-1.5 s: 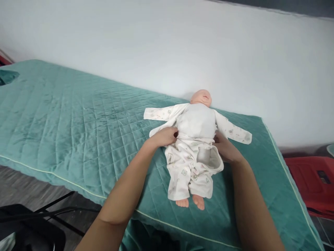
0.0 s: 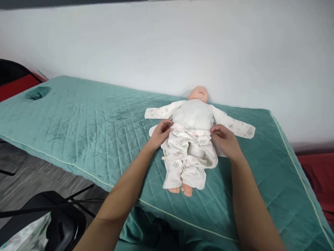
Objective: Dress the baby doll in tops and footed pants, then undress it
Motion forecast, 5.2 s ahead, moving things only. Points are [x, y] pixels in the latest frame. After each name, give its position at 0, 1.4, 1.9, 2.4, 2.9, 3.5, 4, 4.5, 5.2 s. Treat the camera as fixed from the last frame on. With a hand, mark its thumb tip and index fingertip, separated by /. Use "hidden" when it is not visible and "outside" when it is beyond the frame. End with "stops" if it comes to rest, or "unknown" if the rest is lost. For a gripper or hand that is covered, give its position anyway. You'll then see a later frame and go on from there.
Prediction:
left hand: [174, 129]/[173, 124] [178, 123]/[175, 124] [173, 117]/[170, 120] [173, 127]/[174, 126] [174, 127]/[176, 127] [175, 122]/[176, 120] [174, 129]/[180, 123] [175, 128]/[181, 125] [177, 127]/[180, 124]
right hand: [210, 134]/[210, 133] [207, 125]/[208, 128] [206, 132]/[208, 132] [207, 135]/[209, 133] [204, 134]/[204, 131] [207, 128]/[207, 128] [208, 131]/[209, 131] unknown

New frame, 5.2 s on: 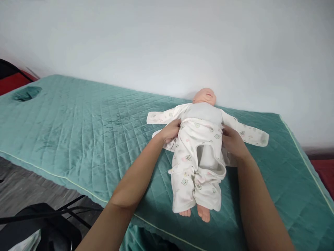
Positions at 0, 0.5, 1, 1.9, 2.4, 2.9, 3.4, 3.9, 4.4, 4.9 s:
white patterned baby pants: [198, 162] [198, 161] [196, 162] [196, 166] [195, 161] [195, 157] [195, 158] [195, 157] [195, 158] [198, 151]
left hand: [184, 134]/[188, 130] [189, 130]/[190, 131] [180, 121]/[183, 121] [193, 127]/[187, 128] [192, 116]/[188, 117] [191, 110]/[187, 114] [189, 115]/[189, 117] [188, 113]/[187, 116] [188, 110]/[186, 114] [187, 107]/[187, 108]
right hand: [215, 136]/[214, 133] [216, 135]/[214, 131] [221, 131]/[220, 129] [208, 134]/[217, 138] [210, 121]/[213, 127] [208, 112]/[212, 119] [211, 119]/[210, 115] [209, 120]/[212, 120] [210, 115]/[209, 120] [210, 109]/[212, 113]

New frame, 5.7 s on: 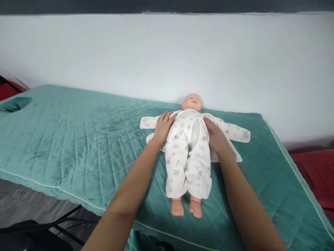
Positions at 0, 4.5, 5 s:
right hand: [204, 127]/[200, 119] [203, 130]/[200, 128] [201, 131]/[202, 131]

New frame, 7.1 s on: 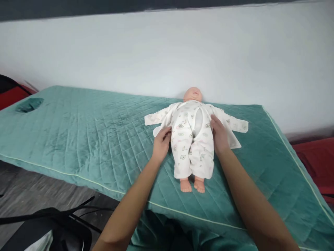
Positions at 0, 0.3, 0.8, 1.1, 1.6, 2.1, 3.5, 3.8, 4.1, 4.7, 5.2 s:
white patterned baby pants: [193, 140] [193, 141] [195, 140] [196, 143] [195, 146] [194, 142] [195, 146] [194, 149] [194, 149] [193, 150] [194, 147]
left hand: [171, 135]/[173, 129] [174, 175]/[179, 166] [182, 172]/[186, 170] [182, 176]/[186, 173] [173, 186]/[176, 183] [196, 186]/[200, 174] [195, 186]/[199, 185] [191, 194]/[192, 190] [186, 193]/[188, 186] [176, 196]/[180, 200] [176, 147]/[179, 142]

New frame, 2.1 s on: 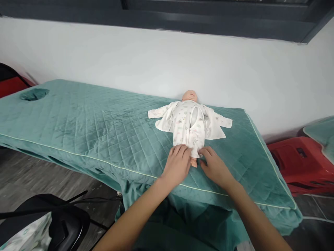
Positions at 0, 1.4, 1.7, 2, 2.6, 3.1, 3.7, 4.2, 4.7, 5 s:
left hand: [189, 159]/[193, 151] [189, 159]/[192, 158] [186, 166]/[187, 162] [181, 166]/[183, 160] [175, 166]/[177, 167] [174, 136]/[177, 132] [180, 136]/[181, 131] [173, 138]/[178, 139] [173, 142]/[179, 143] [172, 141]/[179, 141]
right hand: [204, 160]/[198, 154] [207, 163]/[201, 160] [206, 172]/[199, 164] [206, 173]/[199, 163] [206, 161]/[201, 155] [199, 141]/[196, 136] [205, 137]/[203, 141] [205, 140]/[202, 144] [200, 151]/[196, 145] [199, 152]/[194, 148]

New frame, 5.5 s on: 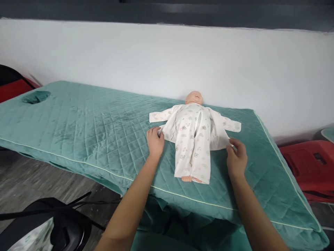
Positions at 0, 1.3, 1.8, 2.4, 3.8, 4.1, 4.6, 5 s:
white patterned baby top: [194, 119] [196, 119] [192, 120] [192, 123] [192, 125] stops
left hand: [161, 133]/[162, 129] [163, 127]/[161, 136] [162, 124]/[165, 127] [181, 115]/[184, 116] [191, 104]/[191, 105] [194, 100]/[194, 102] [195, 105]/[196, 105] [194, 106]/[197, 105]
right hand: [228, 145]/[229, 140] [227, 129]/[228, 124] [211, 119]/[210, 118] [197, 107]/[200, 110] [199, 107]/[197, 106] [198, 106]/[197, 104] [198, 106]/[196, 105] [197, 108]/[197, 107]

